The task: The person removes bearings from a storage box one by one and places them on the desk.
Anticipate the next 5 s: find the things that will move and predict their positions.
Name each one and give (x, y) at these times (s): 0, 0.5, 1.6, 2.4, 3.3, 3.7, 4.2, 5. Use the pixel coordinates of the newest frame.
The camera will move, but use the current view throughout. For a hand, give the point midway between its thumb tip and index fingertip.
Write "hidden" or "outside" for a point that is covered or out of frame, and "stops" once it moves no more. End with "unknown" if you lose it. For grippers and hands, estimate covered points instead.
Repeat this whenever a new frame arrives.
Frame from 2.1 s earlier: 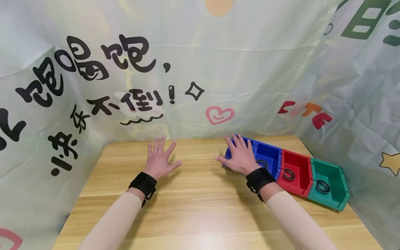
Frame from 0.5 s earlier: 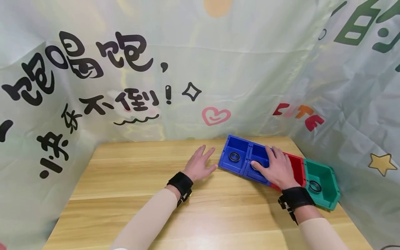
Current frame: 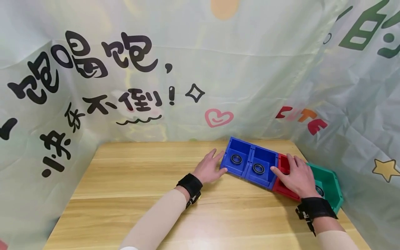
four-compartment blue, red and green storage box: (278, 173) (278, 173) (278, 173) (277, 172) (271, 171) (267, 171) (263, 170) (258, 168)
black ring bearing: (319, 192) hidden (315, 190) (316, 190) (310, 187) (305, 185) (302, 183) (296, 181)
left hand: (229, 161) (234, 162) (233, 160) (232, 160) (225, 158) (220, 155) (217, 153) (211, 151)
right hand: (286, 162) (307, 165) unknown

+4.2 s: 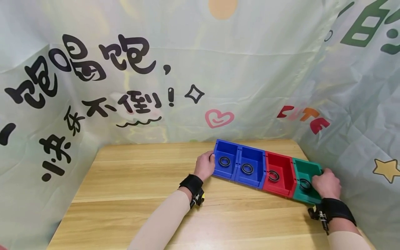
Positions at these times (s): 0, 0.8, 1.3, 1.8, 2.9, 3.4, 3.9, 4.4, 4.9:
four-compartment blue, red and green storage box: (265, 170) (260, 169) (256, 168) (252, 167) (244, 166) (241, 165) (238, 165) (235, 165) (231, 165)
black ring bearing: (304, 184) (298, 182) (295, 180) (290, 179) (283, 176) (279, 175) (275, 174) (272, 173) (269, 172)
left hand: (217, 154) (212, 152) (209, 152) (205, 152) (198, 151) (194, 151) (191, 151) (188, 151) (185, 151)
right hand: (328, 174) (321, 171) (316, 169) (312, 168) (303, 165) (299, 163) (295, 162) (290, 160) (287, 159)

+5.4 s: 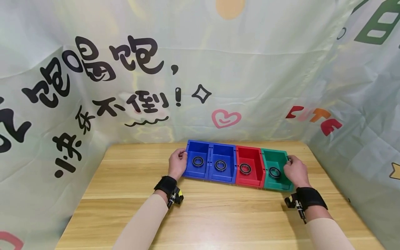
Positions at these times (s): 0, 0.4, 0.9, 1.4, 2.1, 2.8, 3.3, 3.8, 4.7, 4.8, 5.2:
four-compartment blue, red and green storage box: (236, 165) (233, 164) (232, 165) (230, 164) (228, 164) (224, 164) (220, 164) (216, 164) (211, 164) stops
black ring bearing: (274, 173) (272, 171) (270, 171) (268, 170) (265, 169) (262, 169) (257, 168) (254, 168) (249, 166) stops
left hand: (189, 151) (187, 152) (185, 152) (183, 153) (180, 153) (176, 154) (172, 155) (168, 155) (163, 156) (162, 156) (159, 157)
right hand: (293, 160) (290, 158) (287, 157) (286, 157) (283, 156) (280, 155) (275, 154) (271, 153) (265, 152) (264, 152) (261, 152)

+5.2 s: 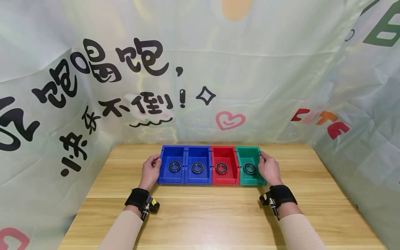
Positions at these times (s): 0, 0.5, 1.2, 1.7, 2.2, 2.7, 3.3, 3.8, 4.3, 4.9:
four-compartment blue, red and green storage box: (212, 166) (209, 166) (207, 166) stops
black ring bearing: (250, 169) (247, 169) (244, 168) (243, 169) stops
left hand: (163, 158) (160, 159) (157, 160) stops
right hand: (265, 154) (262, 154) (260, 154) (258, 153) (257, 153) (257, 153) (257, 153) (256, 153) (255, 151) (246, 153)

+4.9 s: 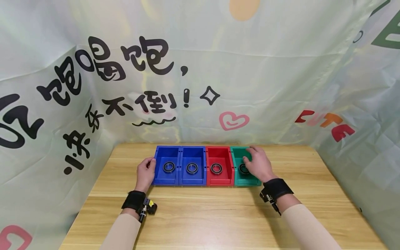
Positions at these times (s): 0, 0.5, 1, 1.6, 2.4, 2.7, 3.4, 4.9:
right hand: (249, 154) (243, 157) (241, 161) (241, 165) (241, 167) stops

